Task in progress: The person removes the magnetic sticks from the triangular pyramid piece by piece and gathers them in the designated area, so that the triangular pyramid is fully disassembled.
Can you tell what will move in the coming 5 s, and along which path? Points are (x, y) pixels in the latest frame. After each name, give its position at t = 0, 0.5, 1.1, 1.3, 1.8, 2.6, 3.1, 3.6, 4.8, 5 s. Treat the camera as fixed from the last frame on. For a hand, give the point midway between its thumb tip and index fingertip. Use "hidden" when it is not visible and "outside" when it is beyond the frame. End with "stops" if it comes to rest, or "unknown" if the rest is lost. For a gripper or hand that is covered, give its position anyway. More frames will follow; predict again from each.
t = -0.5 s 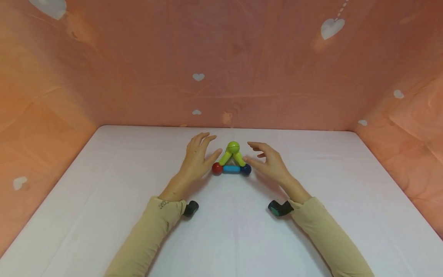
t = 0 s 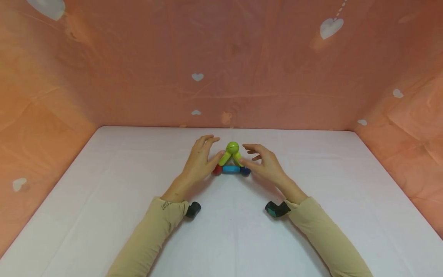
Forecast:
green magnetic ball: (233, 148) (233, 148) (233, 148) (233, 148) (233, 148) (233, 147) (234, 148) (233, 147) (238, 140) (242, 139)
left hand: (219, 146) (219, 149) (220, 157) (219, 161) (220, 163) stops
right hand: (239, 153) (236, 151) (233, 148) (232, 147) (229, 147) (228, 148) (229, 148) (231, 144) (234, 140) (238, 140)

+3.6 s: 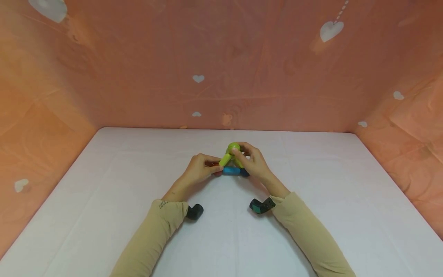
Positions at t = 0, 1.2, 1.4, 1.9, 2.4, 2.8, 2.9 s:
green magnetic ball: (234, 148) (238, 142) (243, 141) (246, 140) (241, 138) (237, 139) hidden
right hand: (232, 146) (234, 142) (238, 141) (242, 139) (237, 137) (233, 138) unknown

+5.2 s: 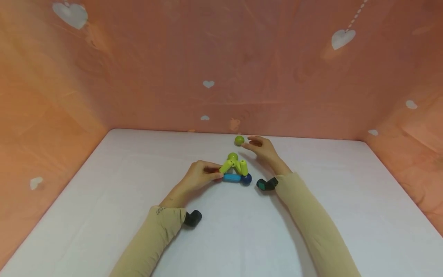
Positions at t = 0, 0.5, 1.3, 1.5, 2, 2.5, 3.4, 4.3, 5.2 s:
lime green magnetic stick: (244, 167) (244, 167) (244, 167) (244, 167) (244, 167) (246, 167) (252, 159) (267, 156) (269, 159)

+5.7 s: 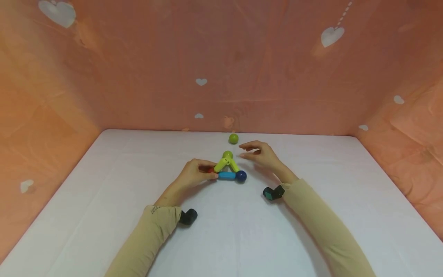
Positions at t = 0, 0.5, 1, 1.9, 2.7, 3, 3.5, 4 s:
lime green magnetic stick: (228, 160) (228, 160) (227, 155) (230, 145) (236, 144) (240, 143) (250, 150) (260, 158)
right hand: (239, 151) (228, 157) (224, 156) (225, 150) (230, 147) (234, 148) (246, 155) (260, 160)

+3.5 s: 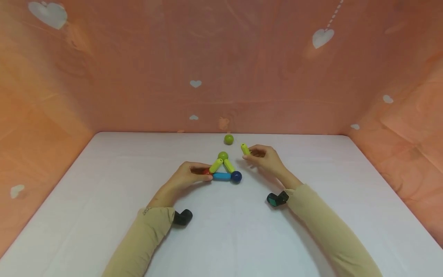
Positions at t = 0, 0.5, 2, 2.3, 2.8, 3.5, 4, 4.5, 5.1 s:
lime green magnetic stick: (246, 150) (255, 158) (254, 163) stops
lime green magnetic stick: (216, 165) (216, 165) (216, 165) (216, 165) (216, 165) (216, 165) (225, 154) (236, 152) (248, 156)
right hand: (242, 155) (256, 160) (245, 155) (232, 157) (219, 163) (214, 165) (224, 154) (233, 153) (245, 155)

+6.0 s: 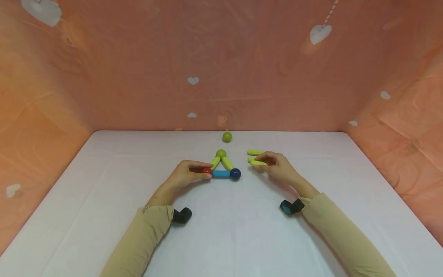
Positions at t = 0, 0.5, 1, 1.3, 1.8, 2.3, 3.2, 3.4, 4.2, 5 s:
right hand: (253, 164) (254, 168) (253, 162) (245, 164) (235, 172) (229, 174) (221, 179) stops

